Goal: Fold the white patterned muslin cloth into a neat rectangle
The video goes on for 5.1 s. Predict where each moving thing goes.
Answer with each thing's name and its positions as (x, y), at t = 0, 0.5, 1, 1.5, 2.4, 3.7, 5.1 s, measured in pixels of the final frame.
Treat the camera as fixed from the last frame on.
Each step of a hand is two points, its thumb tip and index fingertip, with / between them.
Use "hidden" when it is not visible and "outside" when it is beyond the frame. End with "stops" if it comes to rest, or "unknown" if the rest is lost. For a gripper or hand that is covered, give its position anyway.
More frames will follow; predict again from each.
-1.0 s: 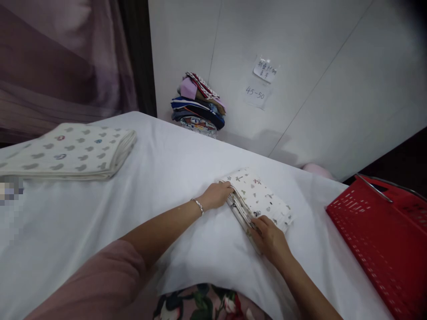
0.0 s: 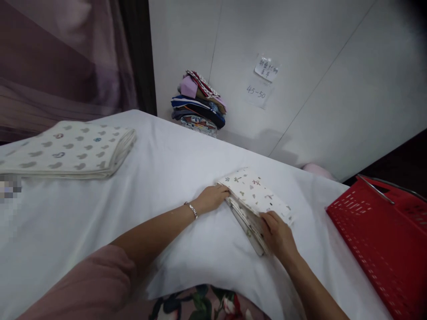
white muslin cloth with small multicolored print: (256, 202) (256, 201) (257, 203) (256, 200) (245, 194) stops
left hand: (224, 196)/(228, 198) (223, 197)/(227, 197) (222, 192)/(229, 191) (224, 183)/(222, 180) (219, 167)/(218, 160) (242, 229)/(243, 227) (243, 236)/(245, 228)
right hand: (262, 220)/(257, 217) (255, 232)/(249, 227) (260, 238)/(255, 223) (263, 247)/(254, 228) (235, 240)/(230, 222) (278, 218)/(275, 208) (249, 214)/(244, 206)

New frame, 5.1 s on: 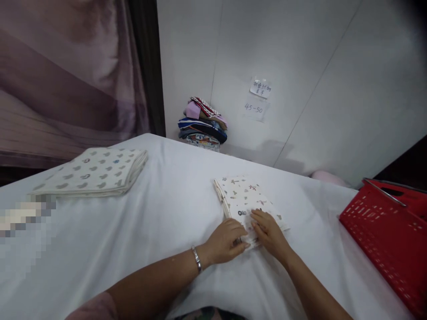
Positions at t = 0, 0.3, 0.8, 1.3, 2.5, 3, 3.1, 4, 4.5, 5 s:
left hand: (249, 246)/(250, 238) (233, 224)/(235, 228) (234, 230)/(235, 233) (234, 233)/(236, 235) (220, 189)/(218, 193) (217, 185)/(216, 191) (218, 183)/(216, 190) (216, 181)/(215, 182) (220, 182)/(218, 179) (215, 188)/(217, 186)
right hand: (254, 223)/(248, 216) (235, 209)/(232, 210) (231, 203)/(228, 207) (226, 207)/(227, 205) (228, 215)/(223, 211) (229, 214)/(224, 212) (229, 214)/(223, 212) (225, 227)/(222, 224) (265, 200)/(265, 197) (266, 203)/(270, 193)

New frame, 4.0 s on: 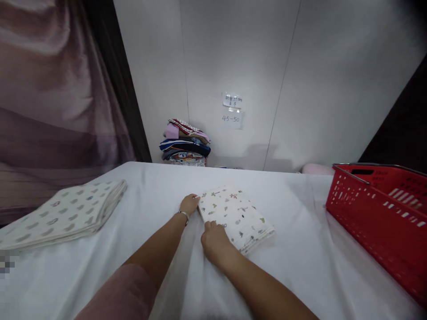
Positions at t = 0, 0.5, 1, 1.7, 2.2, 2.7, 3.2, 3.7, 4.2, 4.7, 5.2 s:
white muslin cloth with small multicolored print: (234, 217) (231, 221) (232, 223) (232, 223) (223, 213) (222, 211) (224, 213) (221, 212) (221, 218) (221, 229) (219, 236)
left hand: (199, 198)/(198, 199) (202, 197)/(201, 195) (198, 205)/(200, 202) (200, 210)/(196, 212) (193, 212)/(189, 216) (193, 212)/(189, 216) (192, 214)/(190, 216) (193, 214)/(190, 215) (195, 202)/(194, 213) (192, 206)/(193, 212) (191, 213)/(189, 208)
right hand: (207, 245)/(204, 243) (246, 207)/(247, 204) (250, 209)/(254, 198) (255, 207)/(257, 200) (225, 194)/(227, 186) (212, 201)/(217, 192) (231, 199)/(239, 192) (210, 218)/(215, 204) (200, 218)/(203, 202) (210, 244)/(211, 225) (202, 277)/(186, 265)

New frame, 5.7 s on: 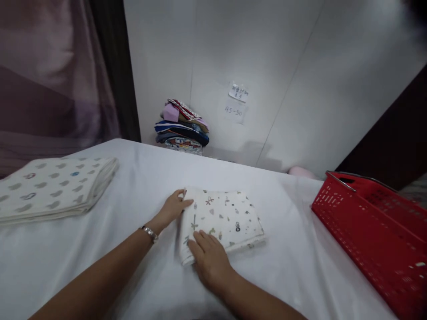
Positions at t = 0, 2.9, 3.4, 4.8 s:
left hand: (193, 200)/(188, 192) (205, 234)/(206, 222) (205, 228)/(204, 217) (200, 244)/(199, 238)

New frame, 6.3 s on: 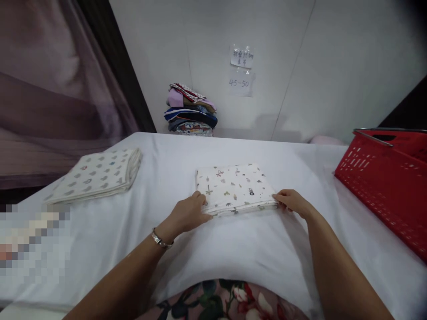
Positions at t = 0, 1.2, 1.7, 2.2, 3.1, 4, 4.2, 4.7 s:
left hand: (208, 215)/(205, 206) (201, 213)/(201, 209) (201, 212)/(200, 210) (203, 212)/(200, 209) (205, 209)/(200, 207) (230, 210)/(230, 194) stops
right hand: (273, 197)/(277, 203) (274, 196)/(277, 198) (274, 192)/(278, 197) (275, 192)/(279, 196) (276, 199)/(281, 201) (261, 166)/(261, 169) (253, 164)/(258, 166) (257, 163)/(258, 166)

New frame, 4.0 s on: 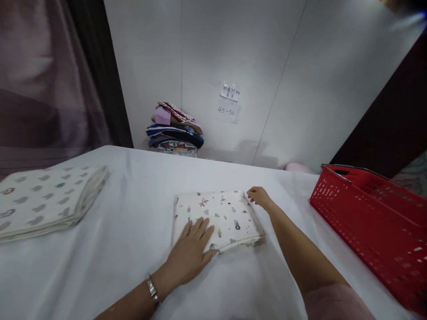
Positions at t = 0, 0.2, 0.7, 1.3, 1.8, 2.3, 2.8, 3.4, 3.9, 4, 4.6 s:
white muslin cloth with small multicolored print: (216, 220) (216, 220) (216, 221) (215, 221) (217, 222) (220, 225) (220, 222) (211, 204) (207, 202) (208, 201) (213, 203)
left hand: (215, 250)/(215, 228) (214, 251)/(215, 228) (214, 251)/(215, 229) (214, 252)/(215, 228) (214, 253)/(215, 229) (203, 233)/(202, 219) (192, 201)/(187, 188) (206, 201)/(206, 194) (221, 242)/(228, 225) (220, 241)/(227, 225) (218, 241)/(225, 228)
right hand: (247, 194)/(248, 197) (240, 192)/(244, 194) (243, 190)/(245, 193) (226, 196)/(228, 185) (233, 210)/(236, 199) (247, 223)/(249, 210) (245, 227)/(245, 214) (237, 239)/(234, 218) (249, 204)/(245, 194) (245, 202)/(241, 193) (253, 207)/(247, 203)

